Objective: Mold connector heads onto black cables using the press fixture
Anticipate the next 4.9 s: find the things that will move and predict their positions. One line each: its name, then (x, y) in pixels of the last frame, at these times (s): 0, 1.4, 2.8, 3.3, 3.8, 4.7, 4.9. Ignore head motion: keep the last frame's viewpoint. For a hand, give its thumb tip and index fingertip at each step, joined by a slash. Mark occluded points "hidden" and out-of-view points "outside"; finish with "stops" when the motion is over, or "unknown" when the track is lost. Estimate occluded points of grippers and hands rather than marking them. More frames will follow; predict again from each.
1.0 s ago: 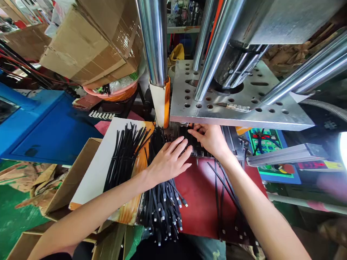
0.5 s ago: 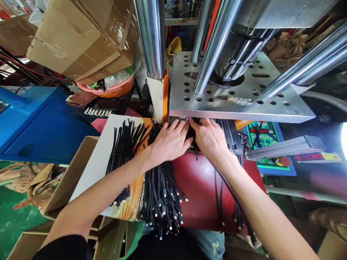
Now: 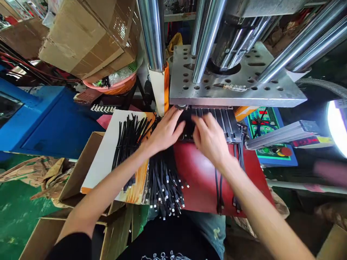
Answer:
pair of black flat cables: hidden (214, 179) (211, 195) (202, 137) (201, 121) (201, 120) (200, 124)
left hand: (184, 118)/(187, 112) (220, 188)/(223, 189) (221, 183)/(225, 186) (190, 112)/(192, 112) (194, 142)/(200, 135) (202, 117)/(198, 112) (201, 110)/(199, 108)
right hand: (196, 123)/(189, 118) (223, 209)/(222, 219) (206, 190)/(206, 202) (208, 147)/(212, 157) (200, 118)/(203, 125) (206, 109)/(198, 106) (208, 104)/(198, 98)

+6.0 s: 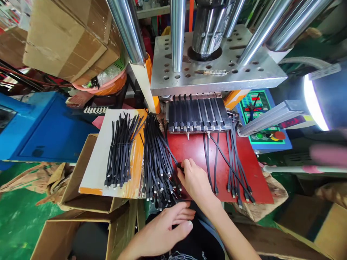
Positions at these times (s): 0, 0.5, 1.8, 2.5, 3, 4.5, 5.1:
pair of black flat cables: (172, 155) (175, 178) (209, 185) (206, 184) (206, 128) (205, 115) (202, 113)
left hand: (193, 227)/(194, 203) (180, 210)/(182, 190) (203, 186)/(202, 171) (218, 175)/(218, 180) (194, 105)/(195, 110) (206, 116)/(203, 104) (177, 165)/(181, 150)
right hand: (182, 169)/(182, 171) (180, 177)/(181, 182) (198, 190)/(196, 199) (200, 183)/(201, 195) (210, 140)/(220, 153) (208, 104)/(200, 101) (186, 175)/(181, 170)

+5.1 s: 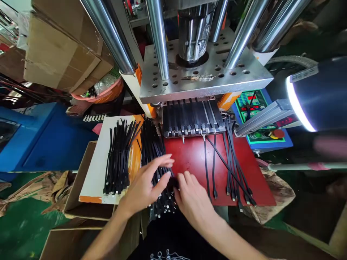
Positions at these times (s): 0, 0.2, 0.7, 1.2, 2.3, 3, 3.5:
black flat cable: (169, 165) (173, 168) (189, 203) (202, 202) (206, 189) (213, 119) (213, 114)
black flat cable: (207, 166) (207, 166) (207, 173) (210, 205) (223, 188) (218, 119) (219, 113)
left hand: (171, 171)/(175, 155) (169, 223)/(175, 206) (198, 201)/(200, 212) (214, 218)/(219, 230) (222, 174)/(218, 179) (202, 110)/(201, 101) (212, 143)/(214, 126)
right hand: (183, 179)/(178, 174) (185, 187)/(181, 189) (210, 200)/(215, 208) (214, 251)/(208, 234) (205, 184)/(200, 189) (213, 110)/(224, 120) (206, 106)/(207, 108)

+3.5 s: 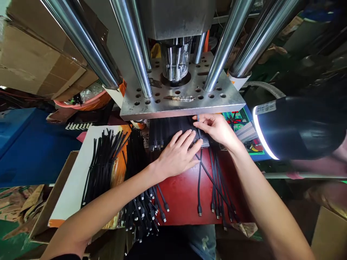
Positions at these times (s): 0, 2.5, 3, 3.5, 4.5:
right hand: (191, 122)/(193, 123) (218, 209)/(215, 218) outside/(241, 259) outside outside

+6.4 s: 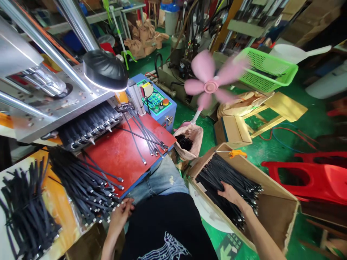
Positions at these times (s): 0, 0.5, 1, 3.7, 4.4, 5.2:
bundle of black cables: (233, 184) (233, 184) (244, 194) (140, 146) stops
left hand: (133, 197)/(134, 202) (132, 200)/(134, 203) (152, 199)/(156, 199) (135, 174)/(128, 159) (123, 189)/(115, 172) (71, 222)/(133, 174)
right hand: (213, 189)/(214, 184) (210, 188)/(211, 185) (230, 189)/(238, 194) (126, 123)/(129, 119) (67, 112)/(68, 107) (70, 167)/(71, 176)

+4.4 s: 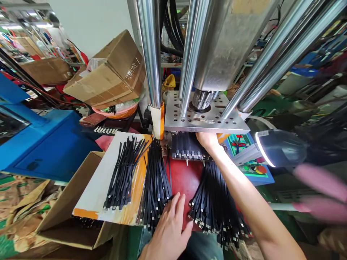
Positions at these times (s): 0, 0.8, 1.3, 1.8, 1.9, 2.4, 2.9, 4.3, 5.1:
bunch of molded black cables: hidden (205, 241) outside (185, 237) (159, 214) hidden hidden hidden hidden
black plastic runner scrap: hidden (210, 206) outside hidden hidden hidden hidden hidden hidden
black flat cable: hidden hidden hidden hidden hidden (169, 187) (174, 228) hidden (190, 204)
left hand: (187, 224)/(184, 196) outside/(224, 240) outside unknown
right hand: (188, 126)/(189, 122) (215, 203)/(206, 207) (326, 248)/outside (180, 237)/(166, 226) (152, 216)/(146, 213) (166, 199)/(167, 197) (183, 254)/outside outside/(175, 237) (193, 211)/(188, 221)

